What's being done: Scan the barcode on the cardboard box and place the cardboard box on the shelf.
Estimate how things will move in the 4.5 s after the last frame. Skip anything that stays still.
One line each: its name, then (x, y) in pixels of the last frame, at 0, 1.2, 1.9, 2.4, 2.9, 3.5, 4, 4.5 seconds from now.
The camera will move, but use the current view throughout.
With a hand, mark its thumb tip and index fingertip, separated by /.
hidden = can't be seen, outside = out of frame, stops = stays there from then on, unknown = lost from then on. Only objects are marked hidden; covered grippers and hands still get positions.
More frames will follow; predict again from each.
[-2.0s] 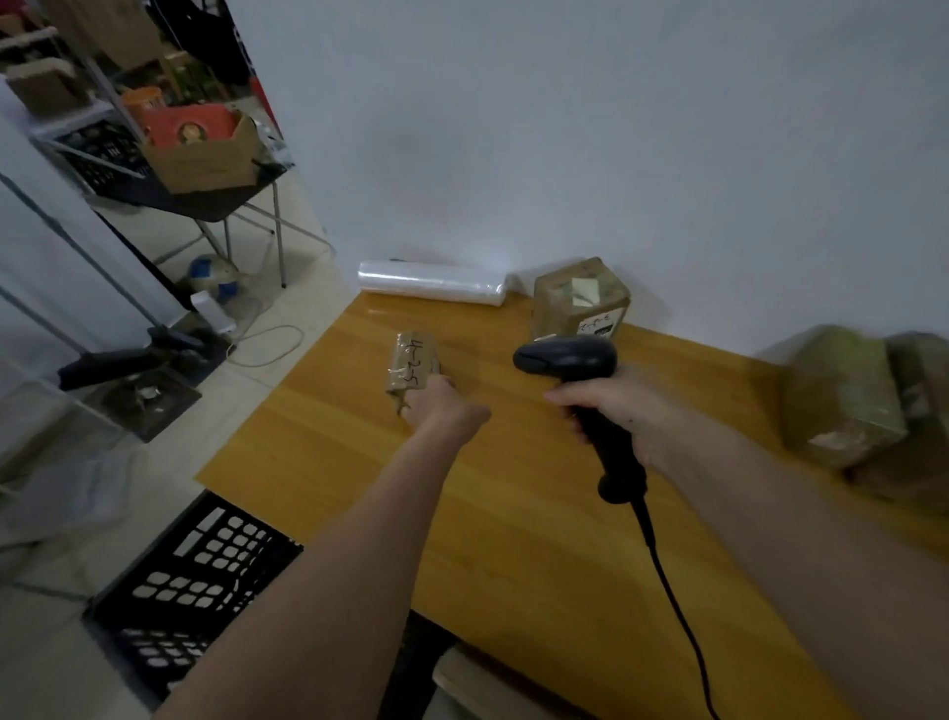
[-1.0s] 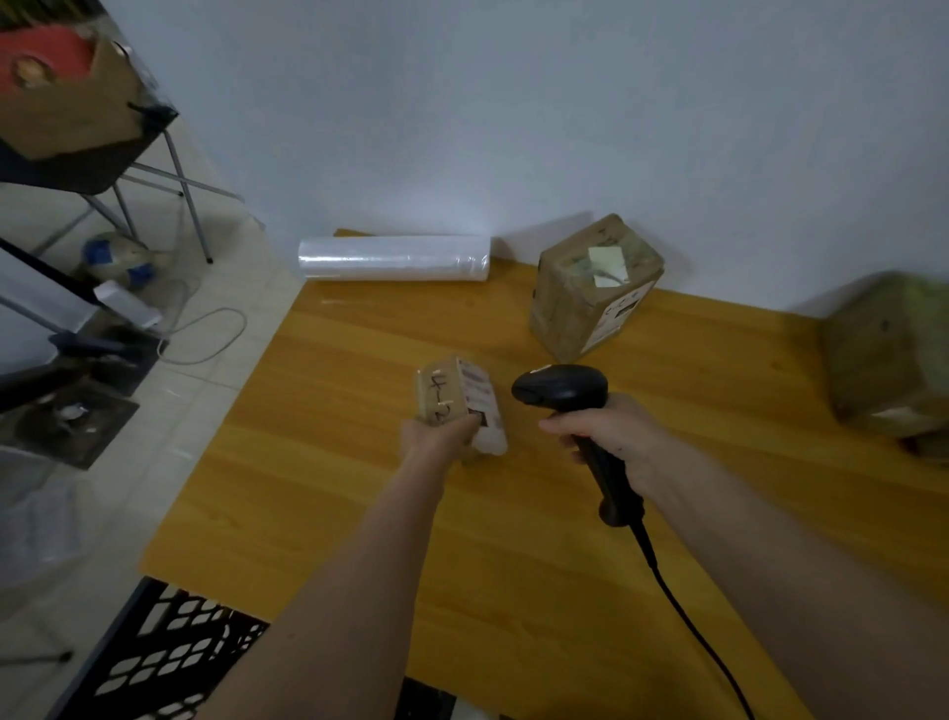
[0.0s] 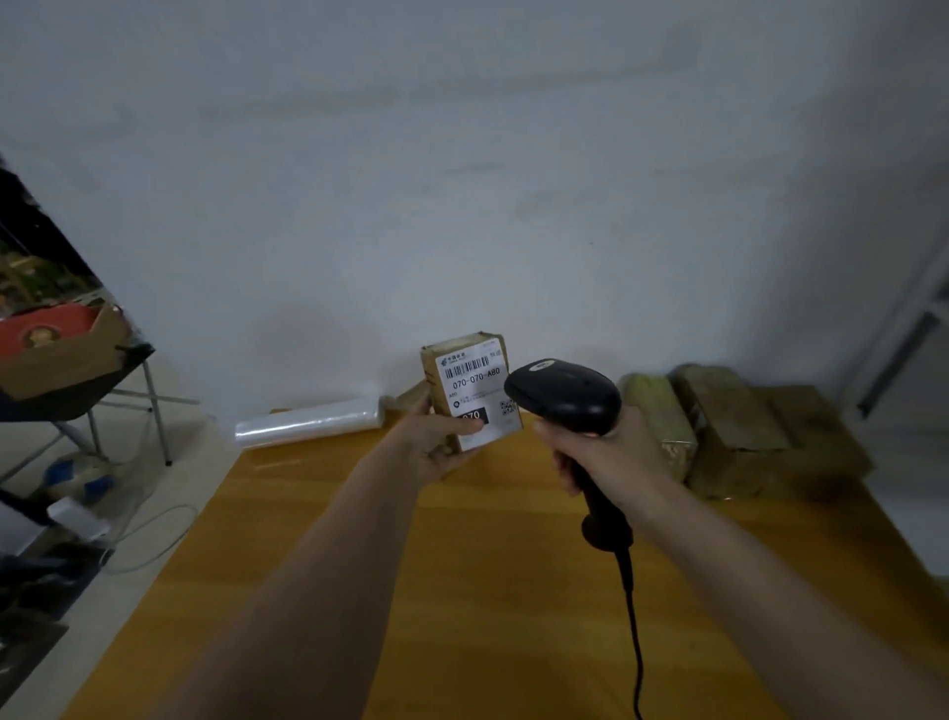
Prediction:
black corded barcode scanner: (580, 430) (940, 538) hidden hidden hidden hidden hidden hidden
small cardboard box labelled 070: (472, 390) (779, 489) hidden hidden hidden hidden hidden hidden
left hand: (488, 433)/(466, 395) (758, 524)/(728, 490) outside unknown
right hand: (533, 427)/(548, 449) (857, 505)/(868, 524) unknown

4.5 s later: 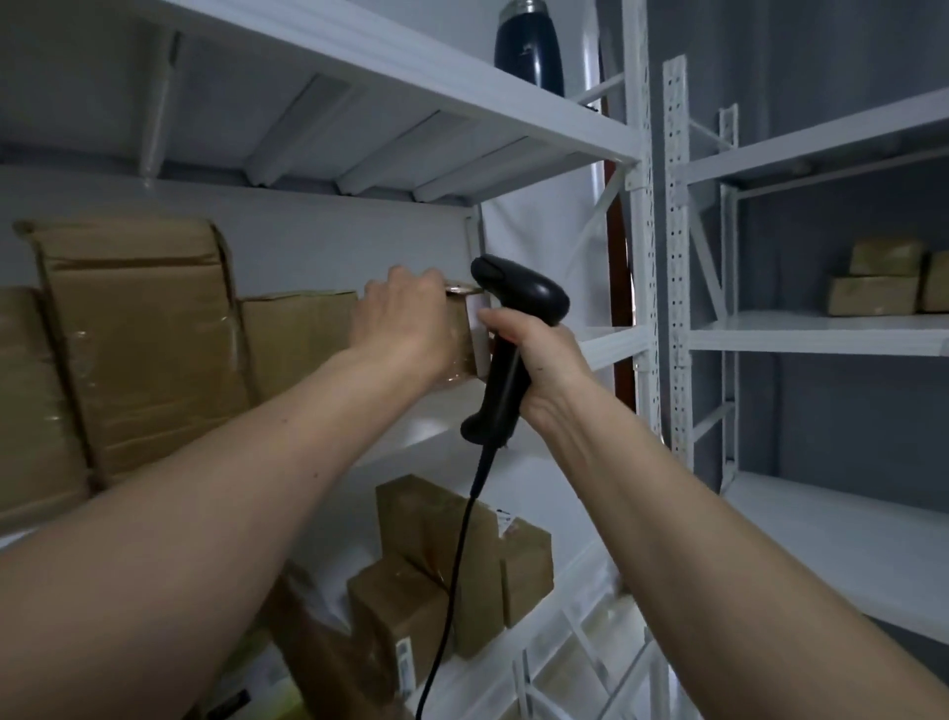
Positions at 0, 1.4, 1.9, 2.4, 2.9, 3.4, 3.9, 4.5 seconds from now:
black corded barcode scanner: (513, 330) (178, 708) hidden hidden hidden hidden hidden hidden
small cardboard box labelled 070: (461, 336) (285, 432) hidden hidden hidden hidden hidden hidden
left hand: (440, 319)/(432, 281) outside/(38, 694) unknown
right hand: (476, 319)/(479, 320) outside/(117, 717) unknown

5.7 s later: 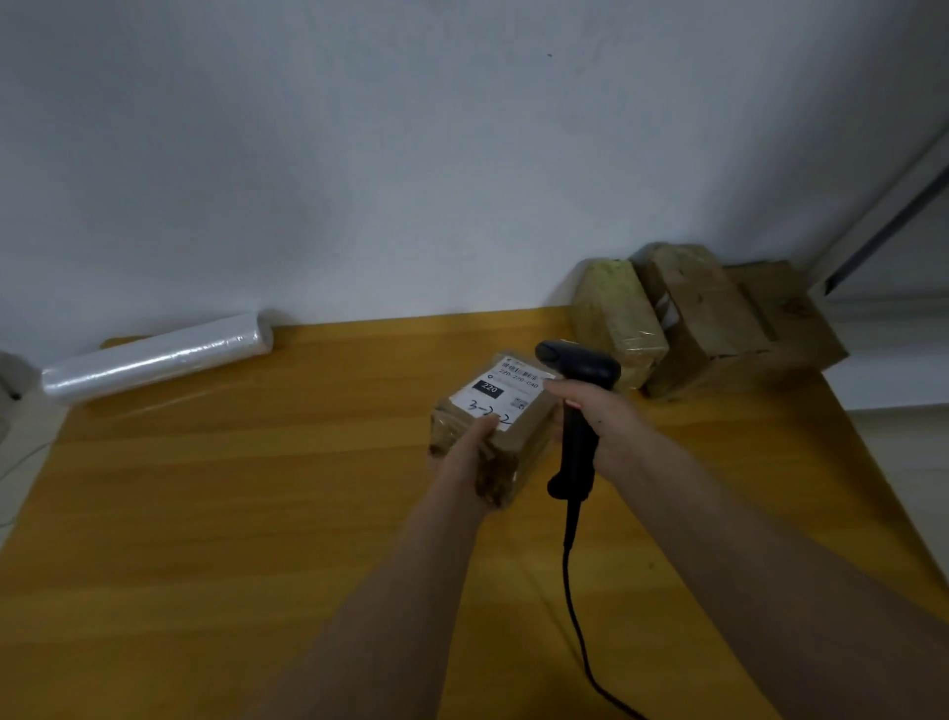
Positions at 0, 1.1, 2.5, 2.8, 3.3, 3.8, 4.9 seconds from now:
black corded barcode scanner: (580, 398) (658, 476) (674, 508) (846, 609) outside hidden hidden
brown cardboard box labelled 220: (497, 422) (548, 466) (577, 462) (673, 499) outside hidden hidden
left hand: (511, 419)/(491, 438) (558, 507)/(517, 507) (598, 496)/(549, 476) (698, 578)/(608, 486) outside unknown
right hand: (535, 387)/(542, 391) (604, 479)/(617, 487) (620, 492)/(616, 476) (784, 585)/(759, 536) outside unknown

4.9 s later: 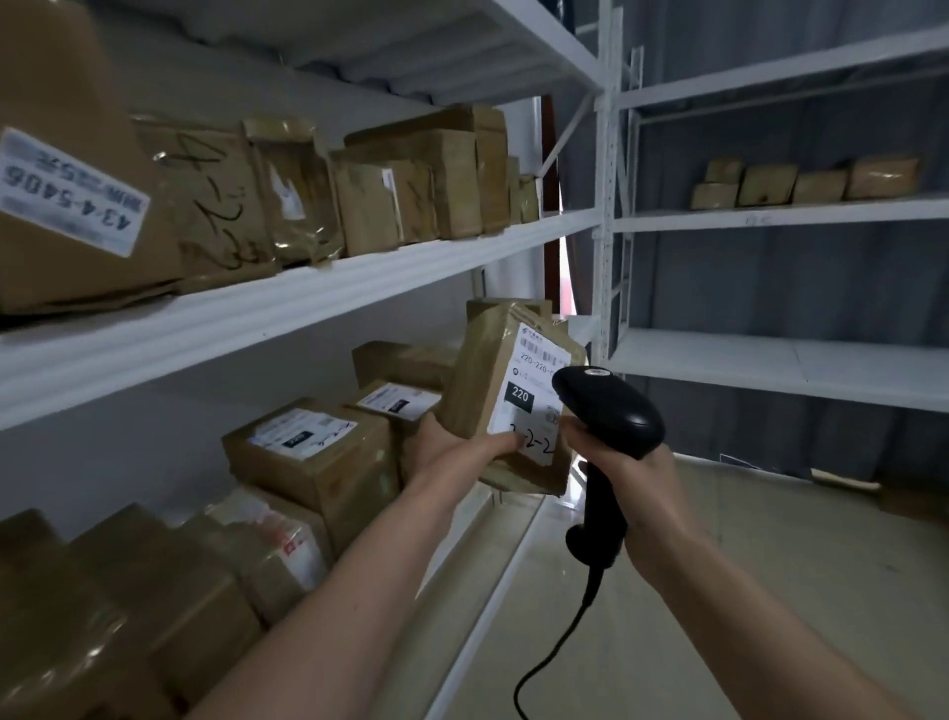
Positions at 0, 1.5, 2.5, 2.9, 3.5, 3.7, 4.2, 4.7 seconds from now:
black corded barcode scanner: (608, 445) (584, 189) (541, 276) (441, 463) outside outside outside outside
brown cardboard box labelled 220: (515, 396) (574, 179) (592, 191) hidden hidden hidden hidden hidden
left hand: (527, 440)/(469, 412) (565, 180)/(558, 152) (494, 305)/(506, 304) (366, 559)/(386, 581) outside outside outside outside
right hand: (562, 431)/(574, 403) (572, 178)/(569, 178) (519, 281)/(530, 279) (411, 489)/(413, 470) outside outside outside outside

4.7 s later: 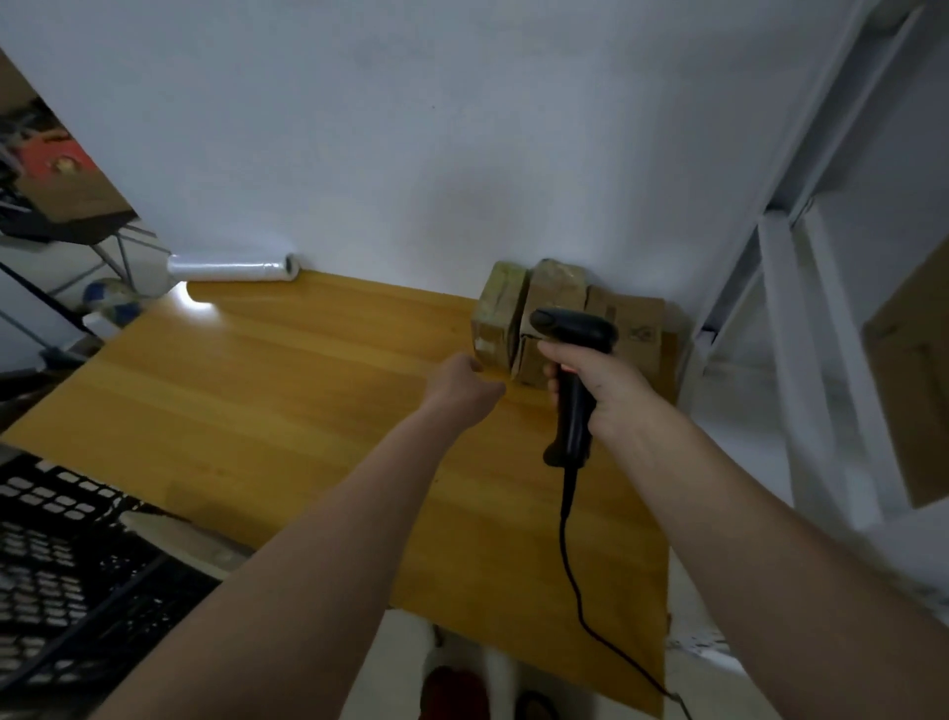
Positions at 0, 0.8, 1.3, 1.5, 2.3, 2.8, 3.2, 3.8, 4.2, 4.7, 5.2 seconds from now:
black corded barcode scanner: (574, 367) (556, 353) (539, 360) (521, 379) (495, 329) (519, 335) (573, 383) outside hidden hidden hidden
yellow-taped cardboard box labelled 010: (500, 315) (500, 299) (481, 332) (471, 382) (427, 287) (446, 287) (494, 381) (576, 684) outside hidden hidden
left hand: (503, 381)/(483, 366) (517, 330)/(482, 300) (481, 358)/(453, 352) (446, 412)/(454, 407) (432, 334)/(418, 315) (447, 337)/(437, 311) (476, 421)/(484, 384) outside/(549, 599) outside unknown
right hand: (532, 349)/(540, 355) (528, 334)/(535, 339) (510, 341)/(518, 347) (490, 358)/(500, 366) (458, 322)/(467, 336) (473, 328)/(481, 336) (519, 376)/(524, 382) outside outside unknown

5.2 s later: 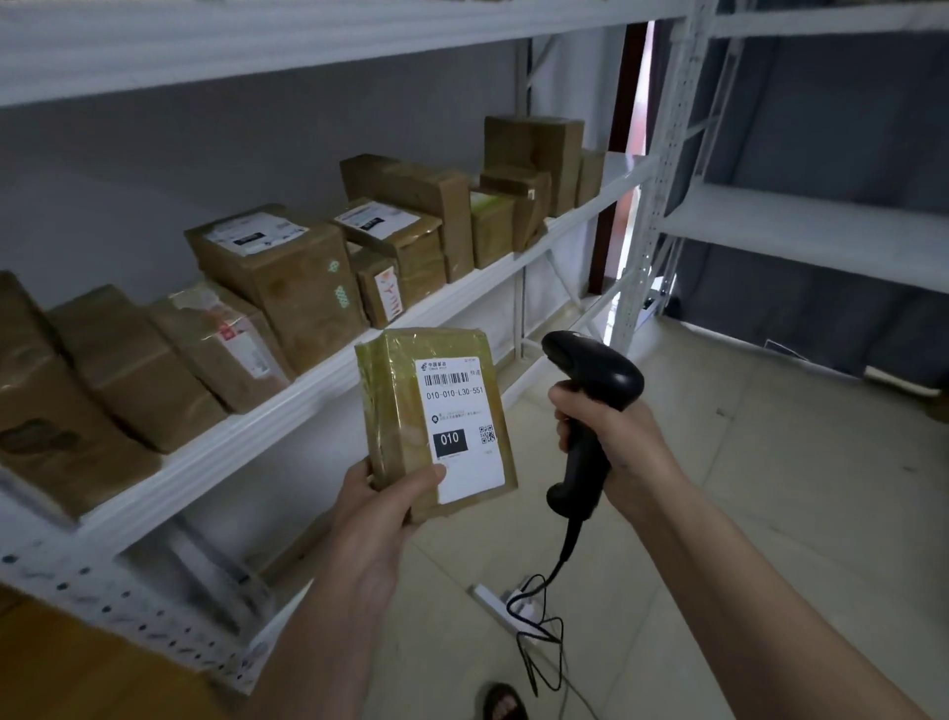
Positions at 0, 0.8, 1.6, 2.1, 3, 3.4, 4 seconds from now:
black corded barcode scanner: (592, 404) (630, 213) (683, 142) (640, 134) (625, 150) (531, 228) (263, 511)
yellow-taped cardboard box labelled 010: (436, 420) (558, 191) (649, 112) (610, 123) (611, 108) hidden hidden
left hand: (443, 476)/(417, 449) (561, 224)/(523, 204) (661, 140)/(629, 128) (633, 145)/(610, 128) (608, 163)/(612, 165) (474, 281)/(486, 289) outside
right hand: (549, 398)/(557, 398) (598, 212)/(604, 202) (662, 144)/(670, 133) (625, 136)/(624, 135) (608, 156)/(608, 150) (520, 241)/(514, 242) (234, 566)/(241, 556)

